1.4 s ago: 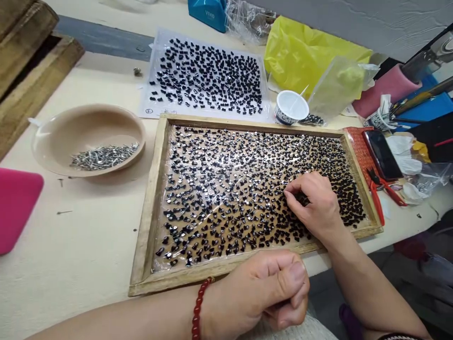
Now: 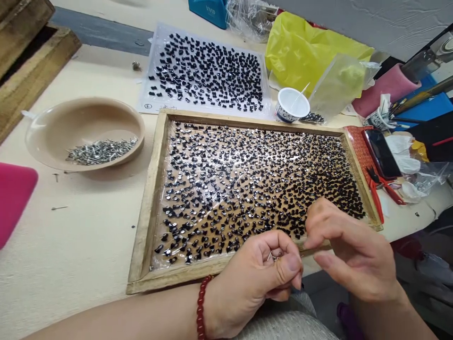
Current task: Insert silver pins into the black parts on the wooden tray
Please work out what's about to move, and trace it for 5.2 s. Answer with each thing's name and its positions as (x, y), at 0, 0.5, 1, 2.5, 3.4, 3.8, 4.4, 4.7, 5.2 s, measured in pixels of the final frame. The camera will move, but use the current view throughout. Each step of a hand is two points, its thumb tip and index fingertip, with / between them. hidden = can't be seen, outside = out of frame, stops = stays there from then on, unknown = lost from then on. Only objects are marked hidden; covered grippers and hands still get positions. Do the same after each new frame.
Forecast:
bunch of silver pins: (273, 256) (273, 253) hidden (269, 243) hidden hidden hidden hidden (275, 252)
silver pin: hidden (301, 244) (283, 179) hidden hidden hidden hidden hidden hidden
silver pin: hidden hidden hidden (297, 243) (283, 171) (283, 170) hidden hidden hidden
left hand: (309, 259)/(296, 267) (300, 247)/(300, 260) (297, 245)/(299, 266) (298, 233)/(292, 237) (291, 229)/(289, 279) (301, 244)/(307, 290) (326, 280)/(301, 316) (301, 246)/(307, 254) (306, 252)/(308, 250)
right hand: (314, 248)/(309, 244) (305, 234)/(309, 237) (286, 177)/(287, 181) (301, 244)/(303, 247) (288, 168)/(290, 173) (289, 169)/(290, 172) (308, 282)/(305, 278) (304, 197)/(306, 200) (289, 179)/(288, 181)

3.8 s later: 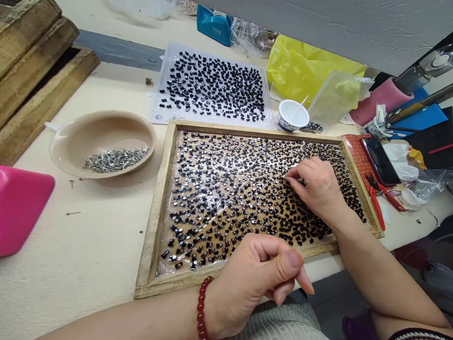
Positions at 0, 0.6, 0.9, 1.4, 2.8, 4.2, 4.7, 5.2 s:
bunch of silver pins: hidden hidden hidden (279, 257) (273, 249) hidden hidden (274, 255)
silver pin: hidden hidden hidden hidden (303, 255) (290, 186) (290, 185) hidden
left hand: (304, 248)/(310, 294) (329, 283)/(305, 320) (304, 251)/(310, 259) (308, 257)/(310, 255) (313, 256)/(295, 260) (299, 245)/(305, 254) (304, 245)/(318, 278) (309, 254)/(301, 260)
right hand: (290, 176)/(291, 178) (312, 286)/(309, 282) (306, 203)/(307, 206) (291, 186)/(290, 188) (303, 259)/(304, 259) (295, 185)/(295, 188) (295, 186)/(296, 189) (305, 226)/(305, 222)

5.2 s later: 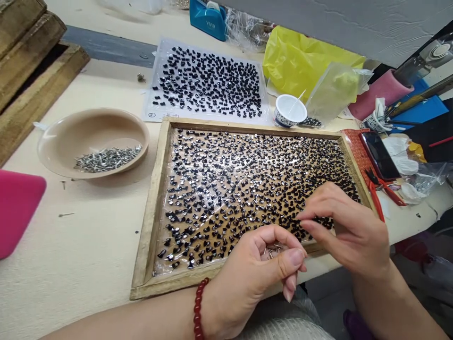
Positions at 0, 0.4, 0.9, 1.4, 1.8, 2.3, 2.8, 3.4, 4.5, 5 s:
silver pin: hidden (304, 259) (303, 206) (287, 190) (287, 190) hidden hidden hidden hidden hidden
silver pin: hidden hidden hidden hidden hidden hidden (305, 258) (286, 198) hidden hidden
left hand: (307, 251)/(299, 257) (311, 257)/(295, 256) (294, 237)/(303, 236) (303, 247)/(312, 277) (308, 253)/(306, 257) (308, 249)/(291, 255) (313, 256)/(296, 261) (299, 243)/(297, 258) (294, 236)/(290, 265) (306, 247)/(291, 259)
right hand: (303, 222)/(303, 219) (301, 258)/(301, 254) (306, 210)/(308, 211) (291, 190)/(292, 193) (292, 190)/(293, 193) (300, 256)/(301, 248) (306, 258)/(306, 260) (289, 199)/(290, 201) (301, 241)/(298, 235) (305, 259)/(304, 255)

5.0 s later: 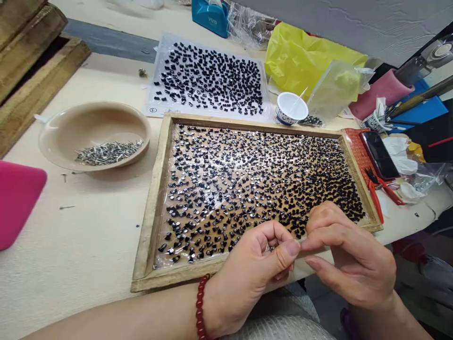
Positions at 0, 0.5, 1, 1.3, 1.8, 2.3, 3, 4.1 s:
bunch of silver pins: (271, 247) (276, 255) (281, 263) (285, 264) hidden hidden (273, 263) (270, 279)
silver pin: (301, 242) (283, 198) (281, 198) (280, 198) hidden hidden hidden hidden
silver pin: hidden hidden hidden hidden hidden hidden (305, 273) (289, 208)
left hand: (306, 241)/(291, 253) (300, 244)/(308, 249) (291, 234)/(301, 248) (294, 240)/(308, 247) (274, 216)/(298, 237) (304, 239)/(312, 250) (314, 270)/(294, 274) (311, 294)/(304, 293)
right hand: (304, 254)/(304, 249) (290, 201)/(289, 202) (285, 199)/(286, 201) (285, 198)/(285, 200) (284, 259)/(273, 250) (309, 252)/(302, 251) (313, 271)/(312, 275) (293, 211)/(293, 210)

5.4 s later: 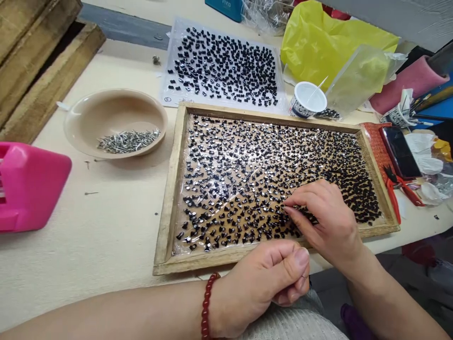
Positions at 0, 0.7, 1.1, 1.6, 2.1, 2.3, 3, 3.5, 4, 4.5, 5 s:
left hand: (312, 251)/(301, 287) (319, 260)/(304, 295) (318, 261)/(304, 294) (319, 258)/(305, 293) (316, 258)/(304, 294) (318, 261)/(304, 291) (306, 237)/(300, 270) (308, 242)/(300, 264) (308, 239)/(296, 266) (319, 254)/(299, 259) (326, 268)/(301, 267)
right hand: (290, 208)/(288, 206) (270, 199)/(271, 202) (271, 197)/(271, 200) (270, 197)/(270, 200) (272, 196)/(273, 201) (273, 196)/(275, 201) (312, 204)/(311, 206) (307, 204)/(307, 206) (307, 203)/(306, 205) (317, 253)/(316, 243) (320, 273)/(321, 268)

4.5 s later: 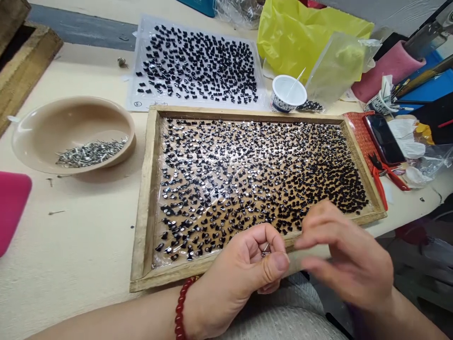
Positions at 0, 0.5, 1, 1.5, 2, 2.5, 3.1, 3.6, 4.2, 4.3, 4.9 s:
bunch of silver pins: (265, 251) (267, 257) (273, 251) hidden hidden hidden (267, 270) (267, 270) hidden hidden hidden
silver pin: hidden (295, 272) (294, 207) (286, 205) (286, 206) hidden hidden hidden hidden hidden hidden
silver pin: hidden hidden hidden hidden hidden hidden hidden (299, 286) (287, 212) (284, 209) (283, 210)
left hand: (296, 255)/(280, 261) (302, 269)/(282, 268) (289, 253)/(296, 258) (287, 244)/(299, 270) (287, 246)/(299, 257) (302, 269)/(316, 295) (315, 297)/(290, 287) (317, 303)/(288, 288) (293, 257)/(305, 270) (290, 256)/(299, 265) (301, 269)/(314, 284)
right hand: (299, 253)/(297, 242) (300, 273)/(300, 269) (300, 212)/(301, 214) (290, 207)/(291, 209) (291, 207)/(292, 209) (301, 232)/(301, 227) (308, 300)/(302, 294) (303, 280)/(303, 287) (294, 214)/(293, 215) (289, 211)/(288, 212) (288, 210)/(287, 212)

